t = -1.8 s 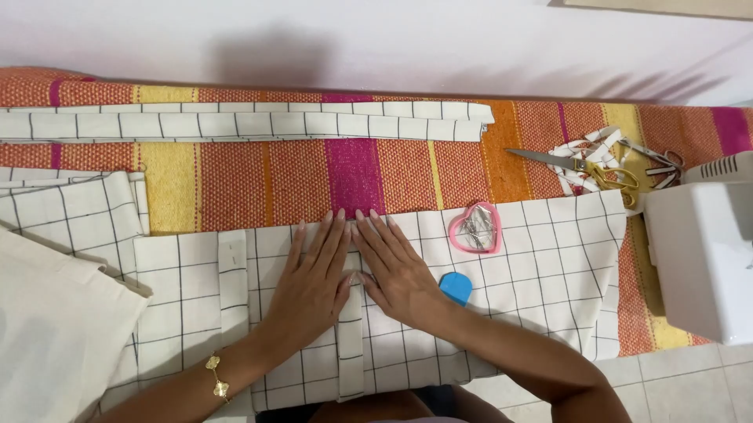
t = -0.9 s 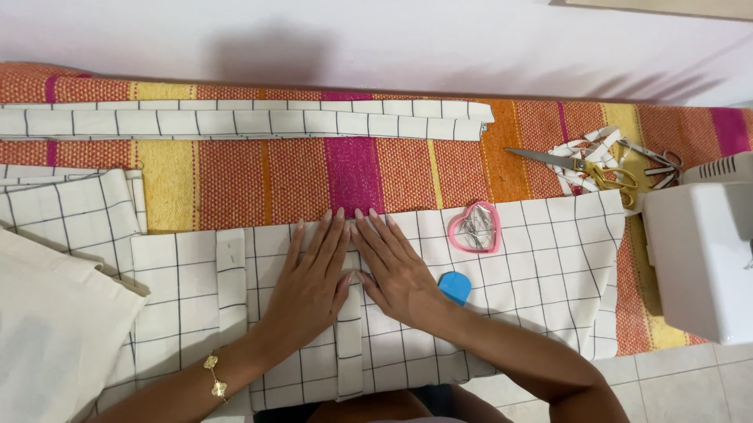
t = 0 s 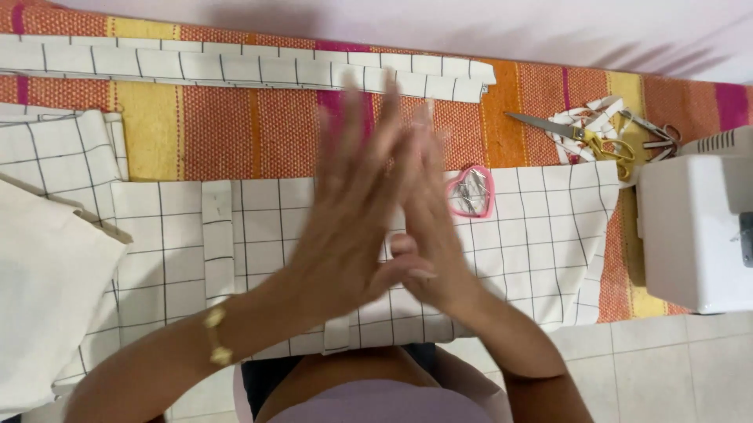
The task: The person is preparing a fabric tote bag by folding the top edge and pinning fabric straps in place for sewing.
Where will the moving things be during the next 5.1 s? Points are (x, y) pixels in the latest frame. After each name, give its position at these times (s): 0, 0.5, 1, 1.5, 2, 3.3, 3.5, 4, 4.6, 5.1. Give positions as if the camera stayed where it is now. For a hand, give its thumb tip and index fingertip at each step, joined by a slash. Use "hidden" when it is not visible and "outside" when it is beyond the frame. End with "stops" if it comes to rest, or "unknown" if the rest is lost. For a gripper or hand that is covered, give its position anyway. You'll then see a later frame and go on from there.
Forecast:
white checked fabric panel: (412, 264) (412, 264) (412, 264) (412, 264) (412, 264) (412, 264) (412, 264) (389, 288) (322, 330) (303, 279)
blue tailor's chalk: (445, 243) (445, 243) (445, 243) (443, 246) (488, 163) (497, 128) stops
pink heart-shaped pin box: (469, 194) (469, 194) (469, 194) (469, 194) (469, 194) (525, 94) (531, 97) stops
left hand: (432, 270)/(415, 129) (179, 180)/(226, 104) (338, 241)/(330, 190) (346, 246)/(331, 193) (345, 248)/(331, 195) (343, 209)/(338, 161) (346, 203)/(339, 177) (283, 270)/(243, 259) (139, 276)/(151, 252) (178, 240)/(174, 211)
right hand: (403, 252)/(407, 136) (508, 167)/(474, 110) (343, 238)/(346, 190) (437, 265)/(454, 232) (495, 170)/(487, 156) (511, 104)/(539, 73) (452, 190)/(452, 146) (595, 238)/(594, 228) (549, 244)/(560, 263) (481, 204)/(504, 184)

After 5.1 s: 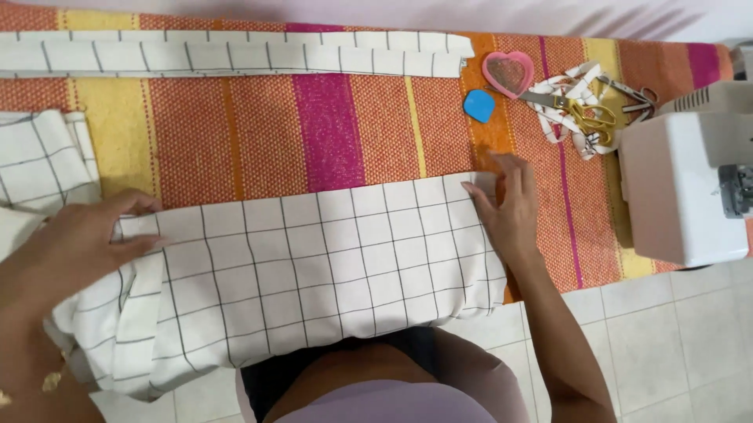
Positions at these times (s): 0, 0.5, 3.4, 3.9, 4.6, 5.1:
white checked fabric strap: hidden (239, 54) (276, 168) (279, 208) (365, 348) (383, 342)
left hand: (162, 241)/(156, 212) (279, 214)/(290, 182) unknown
right hand: (468, 183)/(490, 161) (436, 76)/(452, 51) (674, 211)/(697, 189) (669, 213)/(670, 202) (503, 181)/(506, 193) (472, 262)/(472, 262)

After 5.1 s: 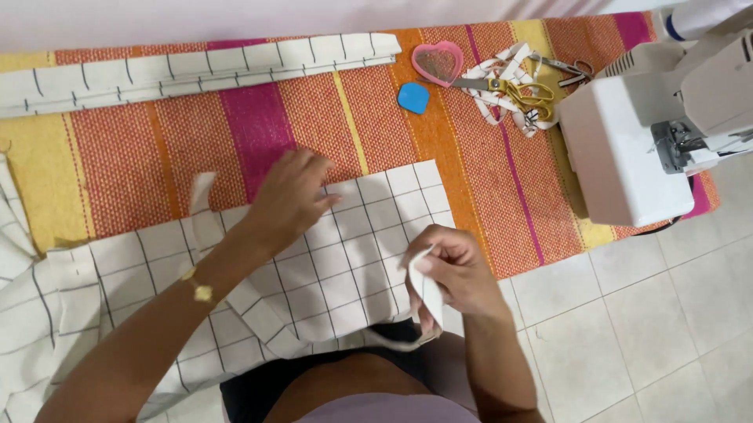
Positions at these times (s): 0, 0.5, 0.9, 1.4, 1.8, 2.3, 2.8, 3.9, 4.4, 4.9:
white checked fabric strap: (324, 347) (327, 335) (333, 330) stops
left hand: (337, 199)/(333, 181) (377, 170)/(377, 183) (390, 186)/(389, 179) (385, 165)/(367, 187) (381, 180)/(384, 176) (380, 181)/(389, 176) (385, 184)/(388, 179) (375, 166)/(368, 181) (353, 187)/(361, 180) (353, 190)/(359, 183)
right hand: (407, 255)/(408, 255) (389, 191)/(406, 187) (384, 199)/(409, 192) (384, 210)/(399, 199) (385, 213)/(403, 200) (385, 212)/(405, 199) (384, 213)/(405, 198) (375, 211)/(387, 203) (355, 217)/(366, 206) (355, 216)/(370, 208)

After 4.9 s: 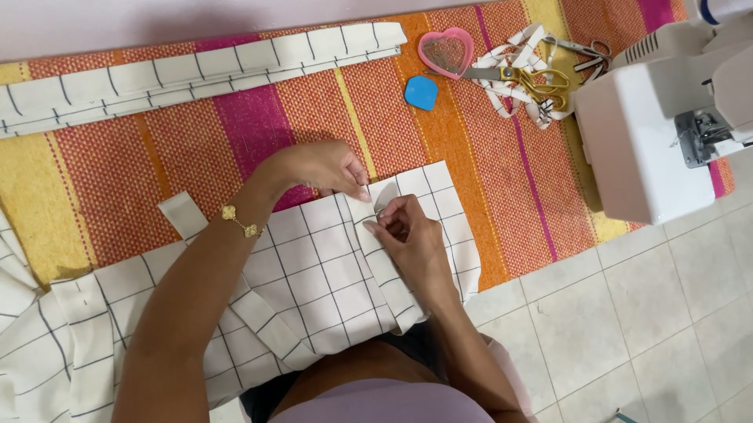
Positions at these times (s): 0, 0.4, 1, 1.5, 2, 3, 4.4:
left hand: (363, 198)/(368, 188) (361, 199)/(365, 186) (365, 205)/(358, 199) (366, 203)/(359, 197) (365, 203)/(360, 197) (368, 203)/(363, 194) (366, 196)/(371, 192)
right hand: (368, 229)/(384, 219) (482, 129)/(486, 125) (448, 56)/(447, 48) (436, 59)/(446, 60) (456, 53)/(459, 46) (456, 64)/(448, 61) (369, 216)/(384, 201)

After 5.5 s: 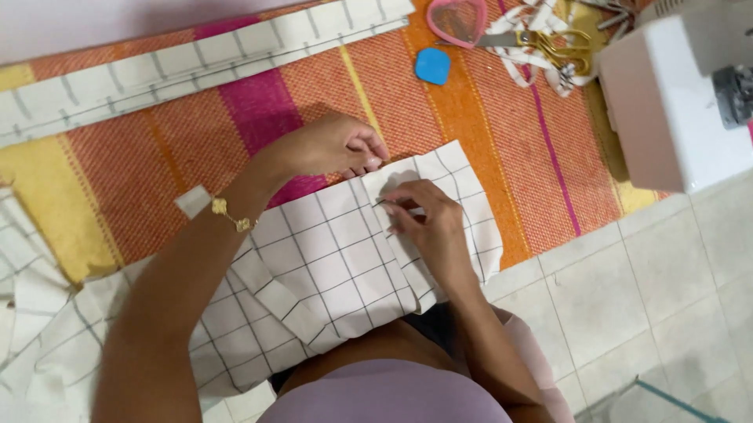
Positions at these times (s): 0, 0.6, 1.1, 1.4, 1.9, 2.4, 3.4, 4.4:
white checked fabric panel: (296, 280) (296, 280) (296, 280) (296, 280) (296, 280) (289, 286) (281, 293) (281, 293)
white checked fabric strap: (376, 327) (339, 345) (323, 363) (319, 364) (306, 357) (303, 356) stops
left hand: (373, 163)/(381, 155) (237, 209)/(229, 223) (242, 316)/(248, 317) (265, 336)/(266, 341) (247, 329)/(243, 338) (247, 324)/(245, 335) (250, 324)/(239, 334) (247, 321)/(249, 330)
right hand: (381, 212)/(383, 198) (255, 275)/(265, 248) (289, 347)/(296, 306) (359, 274)/(354, 250) (442, 179)/(442, 154) (458, 151)/(471, 131) (386, 230)/(390, 209) (343, 244)/(322, 229)

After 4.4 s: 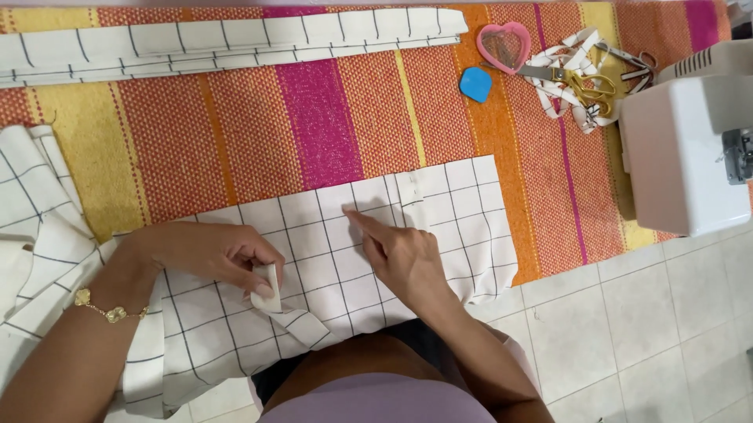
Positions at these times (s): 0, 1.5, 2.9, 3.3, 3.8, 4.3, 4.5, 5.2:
white checked fabric strap: (318, 336) (315, 343) (331, 339) (347, 334) (350, 332) stops
left hand: (273, 294)/(271, 305) (261, 320)/(262, 324) (312, 240)/(322, 229) (315, 186)/(303, 205) (329, 202)/(333, 199) (329, 204)/(332, 199) (331, 202)/(328, 200) (339, 197)/(334, 194)
right hand: (372, 233)/(353, 216) (328, 259)/(280, 222) (336, 275)/(325, 262) (356, 233)/(345, 238) (341, 237)/(351, 223) (346, 247)/(359, 240) (339, 248)/(359, 253) (405, 321)/(403, 320)

